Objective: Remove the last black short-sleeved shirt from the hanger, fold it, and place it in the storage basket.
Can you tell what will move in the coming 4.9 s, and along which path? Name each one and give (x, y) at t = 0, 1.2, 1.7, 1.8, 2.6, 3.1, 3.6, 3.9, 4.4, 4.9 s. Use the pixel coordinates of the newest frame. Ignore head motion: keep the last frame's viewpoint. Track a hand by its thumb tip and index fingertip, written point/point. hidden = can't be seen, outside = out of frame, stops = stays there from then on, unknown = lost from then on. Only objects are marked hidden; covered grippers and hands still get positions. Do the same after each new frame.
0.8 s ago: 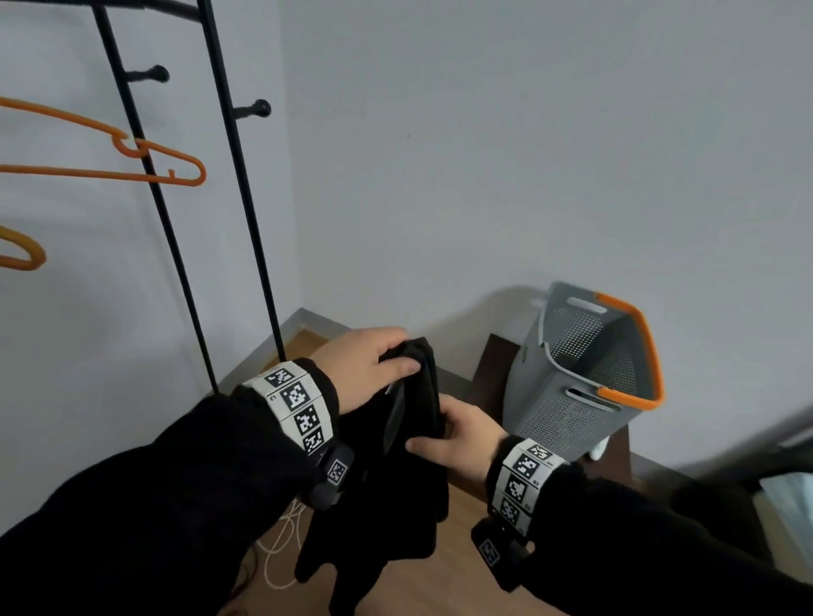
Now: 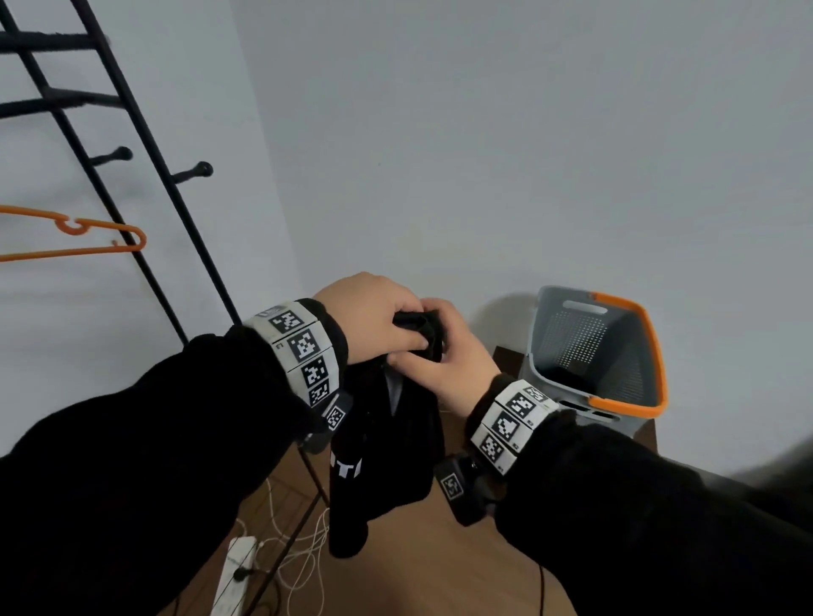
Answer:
black short-sleeved shirt: (385, 432) (532, 350) (487, 283) (485, 272) (683, 320) (625, 360) (609, 362) (619, 357) (621, 381) (590, 384)
left hand: (422, 337)/(414, 331) (512, 209)/(501, 209) (466, 140)/(449, 141) (474, 126)/(457, 130) (754, 250)/(757, 245) (766, 416)/(750, 409) (677, 396)/(671, 375) (677, 403)/(678, 384) (599, 366)/(599, 361) (513, 376)/(523, 399)
right hand: (396, 359)/(407, 317) (604, 374)/(607, 377) (593, 289)/(576, 287) (592, 270)/(576, 269) (679, 263)/(658, 263) (707, 331)/(686, 324) (681, 354)/(675, 342) (697, 344)/(691, 328) (670, 368)/(670, 361) (641, 377)/(635, 360)

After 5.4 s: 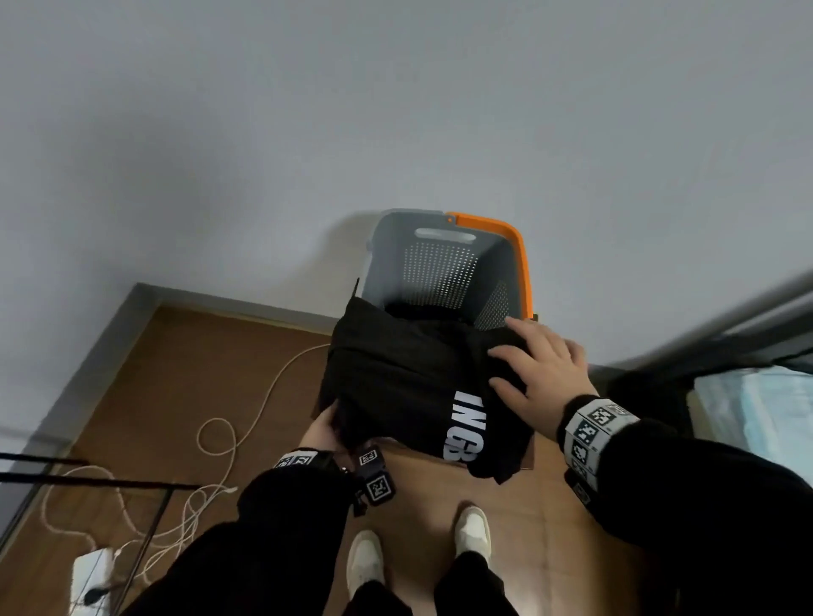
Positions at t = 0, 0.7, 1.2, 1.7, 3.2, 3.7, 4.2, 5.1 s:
black short-sleeved shirt: (422, 387) (382, 376) (389, 363) (523, 407) (476, 386) (475, 393) (557, 397) (433, 267)
left hand: (352, 404)/(373, 412) (263, 317)/(298, 325) (314, 303)/(310, 286) (518, 516)/(559, 467) (406, 310)/(397, 320) (411, 298)/(405, 308) (594, 364)/(561, 347) (405, 269)/(422, 285)
right hand: (493, 381)/(492, 348) (473, 401)/(487, 372) (485, 391)/(489, 366) (635, 395)/(588, 402) unknown

